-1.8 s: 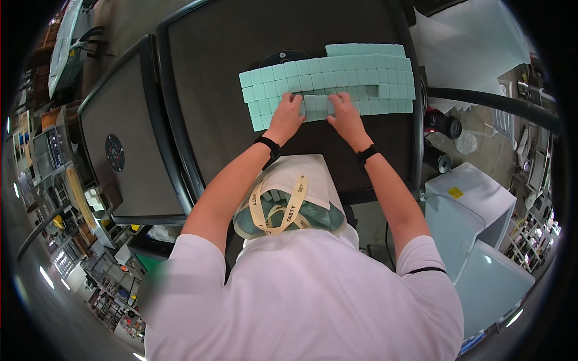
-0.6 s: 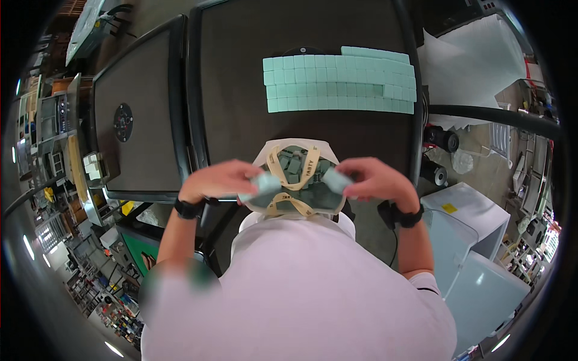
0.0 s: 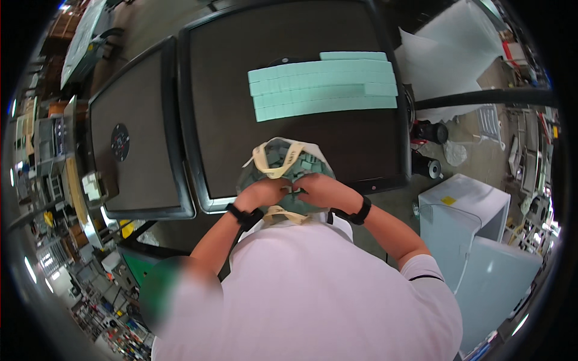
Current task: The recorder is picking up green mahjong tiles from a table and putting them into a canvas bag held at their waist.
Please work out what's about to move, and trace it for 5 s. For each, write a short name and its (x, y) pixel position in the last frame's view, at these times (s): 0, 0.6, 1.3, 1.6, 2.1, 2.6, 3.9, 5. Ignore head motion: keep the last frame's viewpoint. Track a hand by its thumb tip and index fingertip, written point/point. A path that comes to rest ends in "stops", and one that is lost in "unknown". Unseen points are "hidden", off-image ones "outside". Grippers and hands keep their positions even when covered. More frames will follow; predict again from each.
handful of green mahjong tiles: (380, 89) (379, 92) (323, 102) (315, 101) (314, 103) (313, 103) hidden hidden
left hand: (287, 192)/(289, 185) (225, 145)/(235, 146) (288, 113)/(284, 100) (298, 118)/(296, 99) (297, 118)/(298, 100) (291, 119)/(290, 98) (276, 185)/(273, 176) (268, 105)/(272, 85)
right hand: (301, 195)/(301, 191) (374, 90)/(401, 91) (315, 108)/(342, 96) (312, 110)/(327, 91) (318, 113)/(315, 96) (318, 113)/(317, 99) (306, 189)/(306, 177) (297, 101)/(287, 88)

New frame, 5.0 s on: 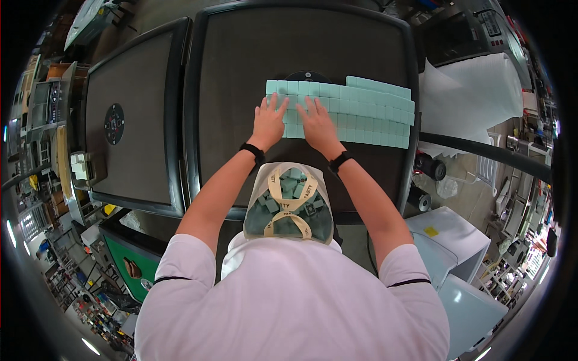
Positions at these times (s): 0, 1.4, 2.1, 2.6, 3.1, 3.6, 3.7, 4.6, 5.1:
handful of green mahjong tiles: (276, 103) (256, 124) hidden hidden hidden hidden hidden hidden hidden
handful of green mahjong tiles: (310, 105) (327, 130) hidden hidden hidden hidden hidden hidden hidden
handful of green mahjong tiles: hidden hidden hidden hidden (310, 105) (289, 118) (289, 118) (269, 121) hidden
handful of green mahjong tiles: hidden hidden hidden hidden (344, 109) (326, 120) (326, 119) (327, 122) (305, 215)
left hand: (277, 120)/(285, 100) (259, 134)/(253, 128) (283, 219)/(281, 210) (266, 132)/(275, 116) (302, 122)/(310, 107) (287, 134)/(289, 114) (289, 131)/(290, 110) (271, 130)/(267, 124) (281, 221)/(275, 210)
right hand: (309, 122)/(301, 106) (326, 144)/(333, 130) (304, 221)/(304, 204) (354, 124)/(355, 111) (339, 126)/(334, 107) (323, 133)/(318, 116) (323, 130)/(319, 110) (325, 136)/(330, 122) (309, 226)/(317, 216)

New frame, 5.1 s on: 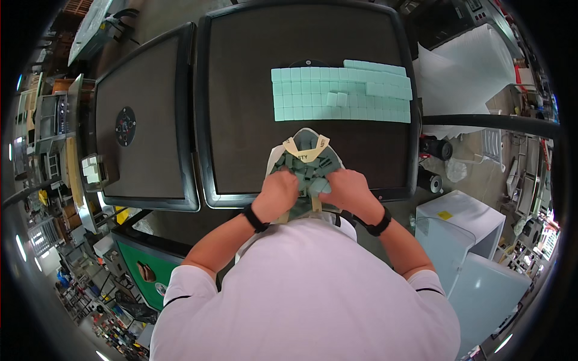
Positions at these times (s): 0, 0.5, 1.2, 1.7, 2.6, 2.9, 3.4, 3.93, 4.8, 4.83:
handful of green mahjong tiles: (337, 99) (337, 99) (337, 99) (336, 98) (273, 148) hidden hidden hidden hidden hidden
handful of green mahjong tiles: (376, 89) (376, 89) (377, 91) (354, 99) (356, 168) hidden hidden hidden hidden hidden
handful of green mahjong tiles: hidden hidden hidden (397, 89) (397, 89) (397, 89) (397, 89) (394, 95) (332, 100) (330, 100)
left hand: (295, 197)/(289, 188) (295, 198)/(299, 184) (319, 117)/(336, 108) (324, 113)/(334, 95) (275, 158)/(278, 149) (303, 190)/(295, 185) (281, 171)/(287, 170) (252, 136)/(257, 137) (307, 118)/(306, 95) (310, 119)/(309, 95)
right hand: (323, 197)/(330, 187) (322, 196)/(323, 190) (372, 105)/(371, 90) (350, 116)/(348, 100) (361, 175)/(356, 159) (315, 187)/(320, 171) (337, 171)/(329, 163) (387, 90)/(417, 92) (320, 105)/(347, 96) (318, 106)/(344, 97)

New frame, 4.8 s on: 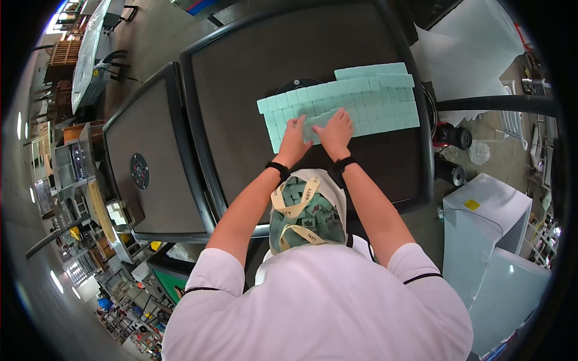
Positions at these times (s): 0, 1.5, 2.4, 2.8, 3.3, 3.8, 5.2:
handful of green mahjong tiles: hidden hidden (272, 103) (283, 123) (280, 124) (261, 138) hidden
handful of green mahjong tiles: hidden hidden (310, 94) (321, 114) (319, 113) (321, 119) hidden
left hand: (310, 142)/(304, 117) (305, 241)/(304, 235) (289, 120)/(282, 98) (296, 141)/(292, 119) (283, 133)/(279, 119) (264, 146)/(263, 139) (291, 134)/(286, 118)
right hand: (317, 125)/(342, 110) (322, 232)/(322, 228) (302, 120)/(291, 100) (318, 134)/(304, 119) (314, 126)/(305, 108) (320, 135)/(321, 116) (339, 120)/(337, 103)

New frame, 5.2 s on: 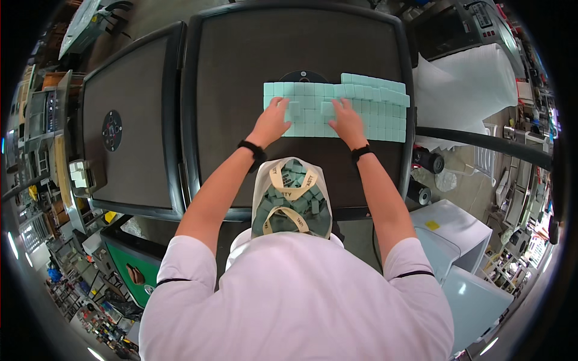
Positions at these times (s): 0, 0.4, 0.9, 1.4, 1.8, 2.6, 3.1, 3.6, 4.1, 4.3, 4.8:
handful of green mahjong tiles: (292, 110) (282, 116) (259, 184) hidden hidden hidden hidden hidden hidden hidden hidden
handful of green mahjong tiles: (329, 109) (321, 116) (322, 111) (316, 202) hidden hidden hidden hidden hidden hidden hidden
handful of green mahjong tiles: hidden hidden hidden hidden hidden hidden (296, 105) (298, 107) (251, 126) (274, 205) hidden
handful of green mahjong tiles: hidden hidden hidden hidden (380, 101) (368, 91) (330, 104) (331, 107) (321, 106) (337, 134) (307, 218)
left hand: (286, 121)/(285, 104) (284, 124)/(279, 109) (260, 190)/(257, 172) (282, 207)/(283, 203) (258, 207)/(268, 202) (277, 126)/(279, 125) (292, 120)/(290, 97) (300, 118)/(299, 102) (254, 140)/(249, 126) (268, 210)/(269, 195) (277, 215)/(278, 210)
right hand: (333, 119)/(335, 103) (324, 125)/(331, 110) (318, 117)/(327, 105) (316, 214)/(317, 188) (301, 216)/(301, 211) (338, 85)/(364, 74) (302, 101)/(330, 88) (321, 120)/(325, 98) (318, 116)/(323, 101) (332, 142)/(337, 129) (303, 221)/(307, 204)

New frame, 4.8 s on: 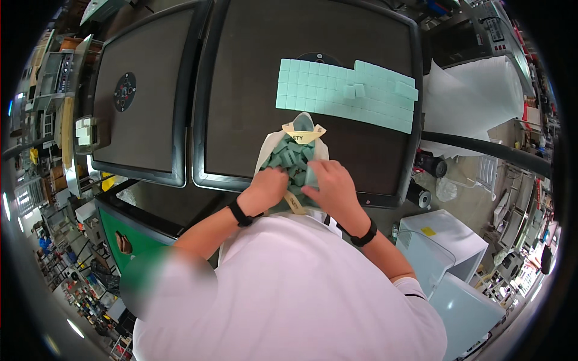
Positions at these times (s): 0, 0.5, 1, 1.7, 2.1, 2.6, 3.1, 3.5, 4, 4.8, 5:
handful of green mahjong tiles: (355, 91) (355, 91) (355, 91) (334, 85) (322, 85) (323, 83) (288, 81) (287, 172) hidden hidden hidden
handful of green mahjong tiles: (406, 90) (406, 90) (400, 88) (351, 93) (342, 92) (338, 91) (354, 101) (304, 178) hidden hidden hidden
left hand: (278, 183)/(281, 179) (242, 122)/(249, 117) (282, 103)/(285, 100) (327, 101)/(331, 83) (315, 100)/(320, 85) (316, 97)/(321, 87) (284, 98)/(282, 85) (283, 182)/(278, 167) (289, 183)/(287, 174) (265, 119)/(266, 107) (272, 119)/(282, 106)
right hand: (306, 188)/(312, 171) (377, 106)/(388, 97) (394, 88)/(401, 82) (344, 101)/(351, 87) (341, 107)/(342, 87) (337, 105)/(337, 88) (350, 110)/(354, 95) (311, 191)/(310, 166) (306, 177)/(307, 169) (342, 126)/(340, 118) (322, 124)/(321, 111)

